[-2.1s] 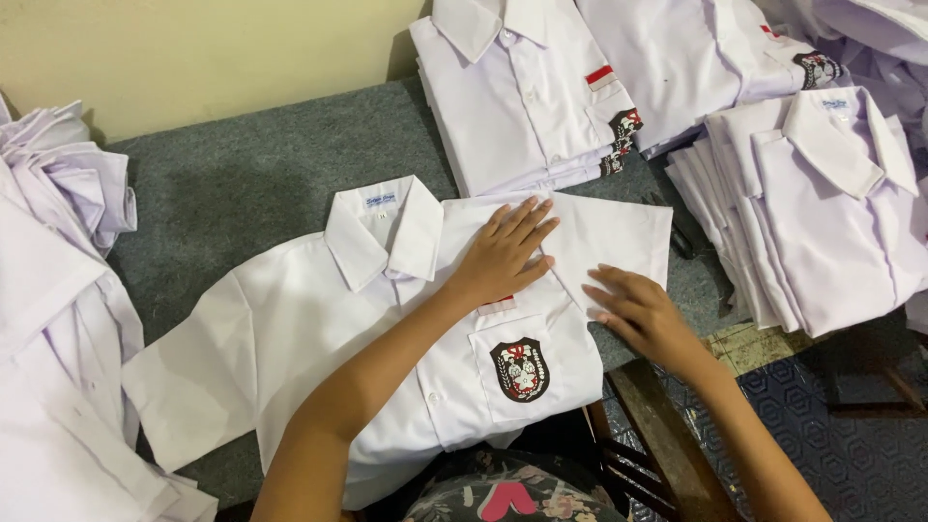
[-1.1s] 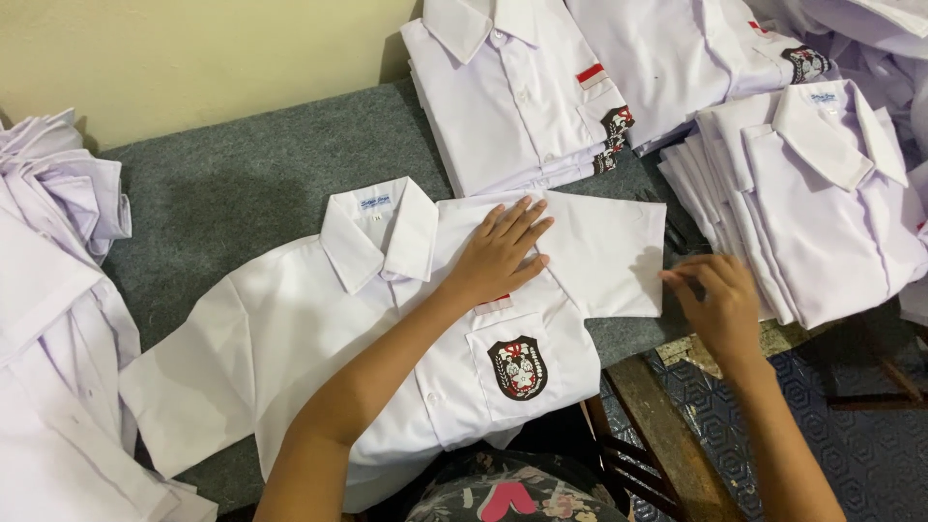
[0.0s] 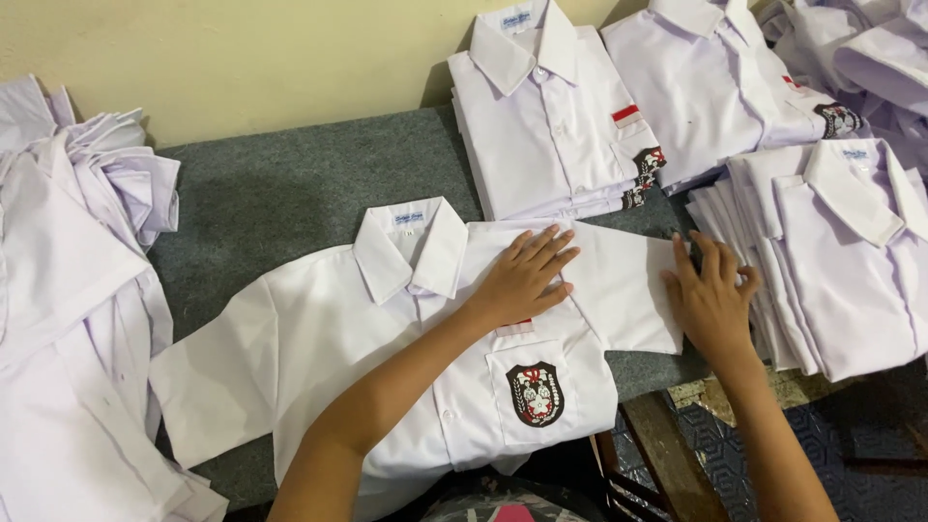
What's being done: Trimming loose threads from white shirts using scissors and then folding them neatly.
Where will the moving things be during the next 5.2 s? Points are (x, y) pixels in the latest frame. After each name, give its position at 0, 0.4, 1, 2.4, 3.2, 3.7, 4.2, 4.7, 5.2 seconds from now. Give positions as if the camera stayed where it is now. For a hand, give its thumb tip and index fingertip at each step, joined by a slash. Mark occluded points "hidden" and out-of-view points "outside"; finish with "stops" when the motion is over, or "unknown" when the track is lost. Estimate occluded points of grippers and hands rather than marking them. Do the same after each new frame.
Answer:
white short-sleeved shirt with pocket badge: (432, 362) (432, 362) (432, 362) (432, 362) (428, 363) (431, 345) (432, 312) stops
black and pink thread snips: (702, 274) (702, 274) (702, 274) (721, 275) (646, 244) (592, 219) (564, 121) (614, 203) (657, 261)
left hand: (569, 288)/(577, 250) (570, 286)/(577, 248) (571, 284)/(579, 247) (651, 256)/(650, 234) (423, 237)/(423, 226) (291, 258)/(279, 254) (273, 187)/(253, 190) (203, 271)/(185, 269) (279, 278)/(265, 246)
right hand: (666, 274)/(679, 239) (666, 233)/(668, 239) (620, 243)/(613, 225) (700, 282)/(731, 269) (633, 241)/(633, 229) (573, 214)/(588, 214) (546, 125)/(569, 122) (596, 199)/(609, 208) (652, 279)/(671, 249)

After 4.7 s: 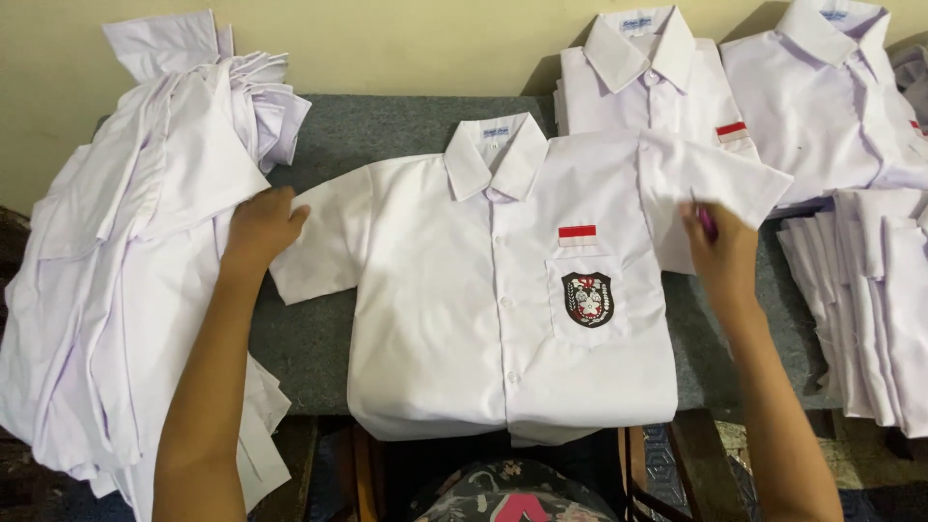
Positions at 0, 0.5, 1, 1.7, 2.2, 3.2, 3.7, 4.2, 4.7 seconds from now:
white short-sleeved shirt with pocket badge: (503, 290) (502, 289) (505, 291) (505, 291) (505, 291) (514, 285) (519, 279) (537, 282) (466, 286)
black and pink thread snips: (703, 218) (735, 287) (733, 297) (765, 321) stops
left hand: (307, 207)/(291, 203) (371, 226)/(363, 196) (389, 185)/(358, 155) (552, 255)/(566, 221) (552, 253)/(566, 222) (682, 182)/(702, 148) (728, 196)/(719, 158) (692, 100)/(669, 122) (432, 87)/(416, 114)
right hand: (685, 210)/(696, 222) (727, 302)/(754, 275) (727, 306)/(736, 290) (544, 380)/(544, 324) (575, 444)/(557, 430) (725, 355)/(735, 322) (707, 357)/(711, 353) (647, 384)/(660, 387) (538, 374)/(554, 360)

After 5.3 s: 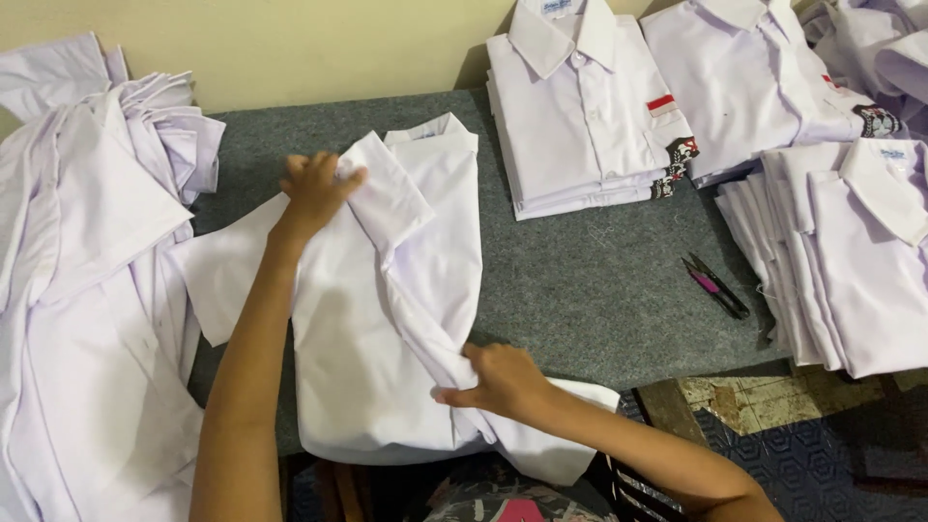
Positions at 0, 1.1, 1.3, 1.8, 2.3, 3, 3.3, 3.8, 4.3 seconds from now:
white short-sleeved shirt with pocket badge: (389, 304) (398, 91) (385, 53) (435, 161) (460, 173) (473, 246) (470, 252) (475, 251) (466, 275)
left hand: (367, 168)/(343, 179) (210, 94)/(194, 51) (179, 93)/(159, 62) (280, 190)/(263, 170) (261, 270)/(249, 257) (283, 458)/(317, 460) (299, 485)/(325, 452) (275, 373)/(283, 375) (283, 432)/(265, 397)
right hand: (439, 404)/(467, 369) (550, 107)/(547, 120) outside/(521, 42) (514, 182)/(494, 167) (651, 187)/(632, 182) (708, 319)/(674, 300) (707, 322)/(695, 311) (701, 316)/(709, 302) (703, 343)/(716, 321)

